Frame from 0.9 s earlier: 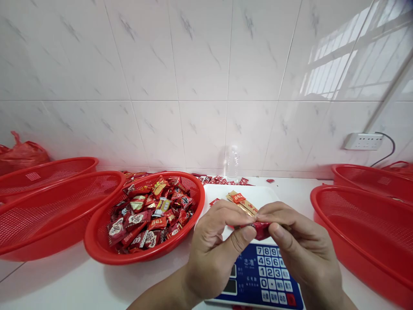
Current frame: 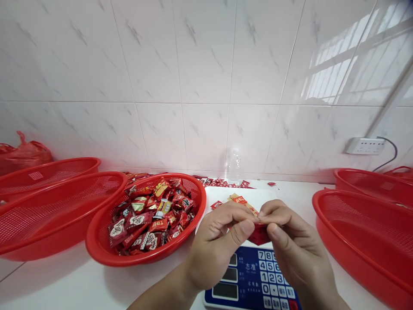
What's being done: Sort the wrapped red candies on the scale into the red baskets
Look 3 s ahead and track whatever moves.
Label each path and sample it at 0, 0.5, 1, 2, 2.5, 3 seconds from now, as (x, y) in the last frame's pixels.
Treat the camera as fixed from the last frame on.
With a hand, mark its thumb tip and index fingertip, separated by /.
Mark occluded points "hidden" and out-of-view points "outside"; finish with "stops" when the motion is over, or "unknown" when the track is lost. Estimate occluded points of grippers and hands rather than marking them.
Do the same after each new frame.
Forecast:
red candy with gold ends: (259, 232) (261, 230) (249, 223) (208, 187) stops
orange and gold candy packet: (243, 203) (243, 203) (243, 203) (238, 201) (256, 201) hidden
left hand: (252, 226)/(264, 231) (254, 232)/(261, 232) (244, 213)/(247, 214) (205, 178)/(210, 177) stops
right hand: (269, 228)/(262, 226) (261, 232)/(260, 226) (259, 221)/(255, 226) (247, 221)/(239, 221) (268, 213)/(259, 212) (354, 231)/(352, 221)

